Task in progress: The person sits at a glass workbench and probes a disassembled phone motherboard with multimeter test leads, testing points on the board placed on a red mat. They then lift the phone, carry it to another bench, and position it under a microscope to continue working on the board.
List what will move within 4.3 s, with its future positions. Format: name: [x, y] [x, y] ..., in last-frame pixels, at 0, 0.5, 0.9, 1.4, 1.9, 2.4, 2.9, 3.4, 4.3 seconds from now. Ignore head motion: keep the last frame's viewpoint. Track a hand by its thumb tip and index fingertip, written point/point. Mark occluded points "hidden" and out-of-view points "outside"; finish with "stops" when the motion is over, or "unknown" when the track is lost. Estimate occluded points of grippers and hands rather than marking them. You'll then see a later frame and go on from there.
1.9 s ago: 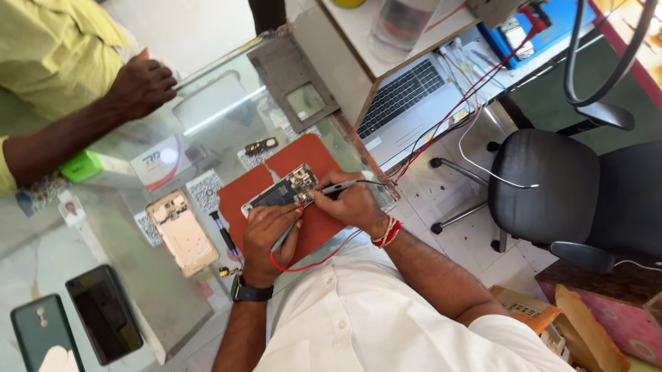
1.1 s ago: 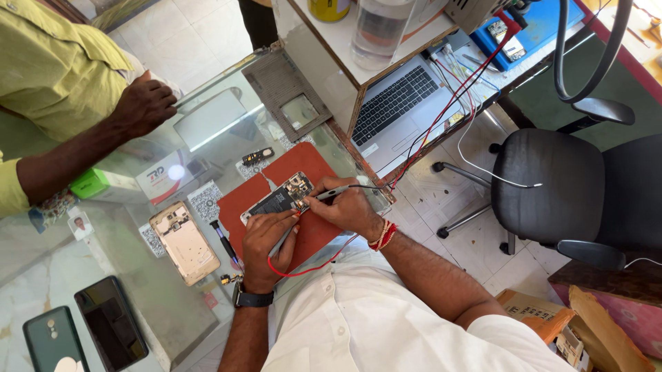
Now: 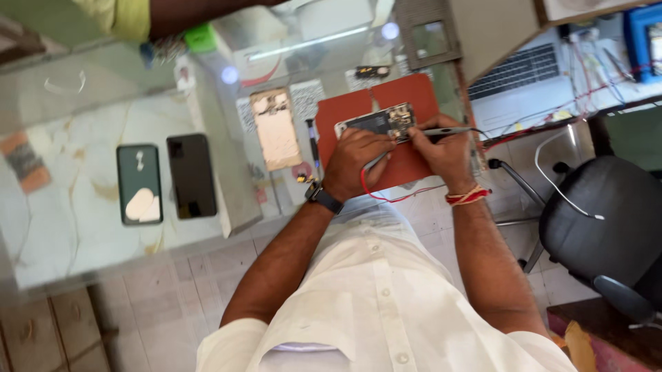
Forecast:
grey test probe with red lead: [374, 161] [366, 166] [358, 173] [370, 175] [379, 170] stops
grey test probe with black lead: [441, 131] [432, 137] [426, 148] [440, 150] [448, 146] stops
left hand: [387, 156]/[393, 146] [379, 160]/[385, 151] [374, 167]/[378, 159] [384, 167]/[388, 160] [390, 166]/[395, 157] stops
right hand: [410, 128]/[415, 129] [402, 136]/[409, 137] [395, 146]/[401, 146] [407, 148]/[412, 146] [415, 145]/[419, 142] [413, 148]/[416, 144] stops

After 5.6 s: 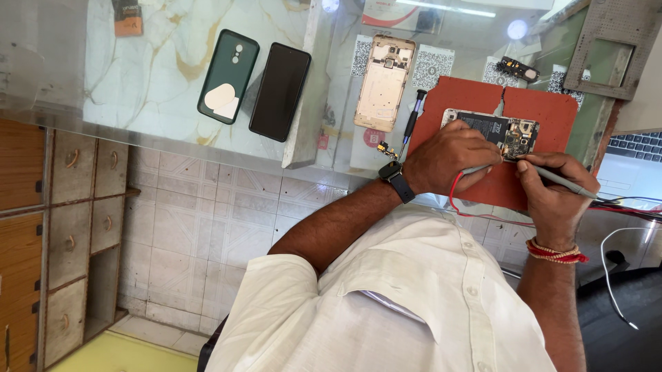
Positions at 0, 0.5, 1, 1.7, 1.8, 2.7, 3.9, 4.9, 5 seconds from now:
grey test probe with red lead: [477, 168] [477, 174] [472, 176] [467, 175] [467, 175] [472, 177] [464, 171] [460, 168] [459, 168]
grey test probe with black lead: [562, 181] [563, 182] [562, 185] [553, 186] [553, 185] [561, 184] [550, 186] [543, 184] [543, 184]
right hand: [523, 162]/[530, 162] [523, 162]/[531, 163] [522, 165]/[532, 161] [516, 169]/[524, 165] [516, 167]/[525, 164] [521, 164]/[527, 163] [515, 169]/[522, 165] [507, 168]/[515, 162] [507, 167]/[514, 163]

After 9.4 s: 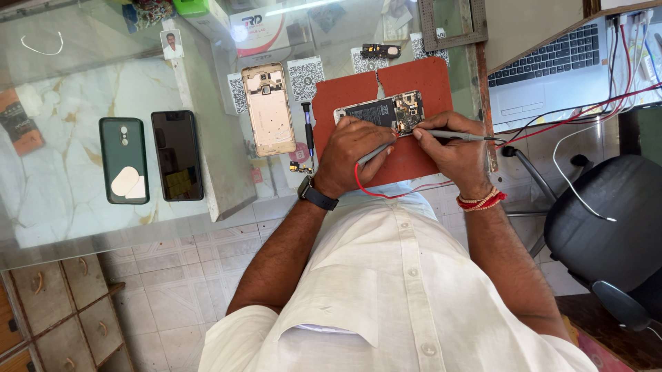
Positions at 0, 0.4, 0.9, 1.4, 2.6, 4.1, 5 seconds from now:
grey test probe with black lead: [454, 134] [452, 134] [441, 135] [440, 130] [445, 128] [458, 134] [457, 134]

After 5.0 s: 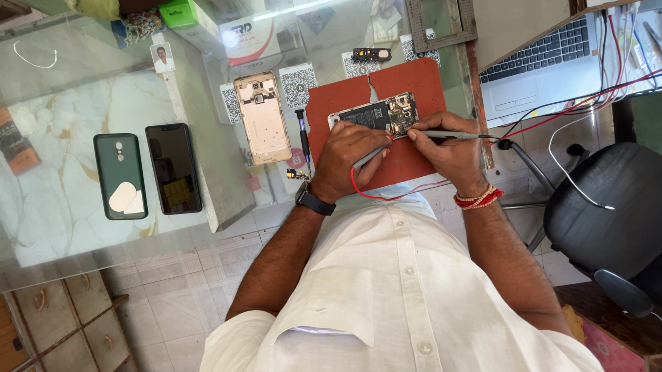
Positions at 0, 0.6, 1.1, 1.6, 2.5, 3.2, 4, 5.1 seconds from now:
grey test probe with black lead: [448, 134] [447, 134] [448, 134] [450, 135] [447, 133] [434, 130] [430, 127] [441, 134]

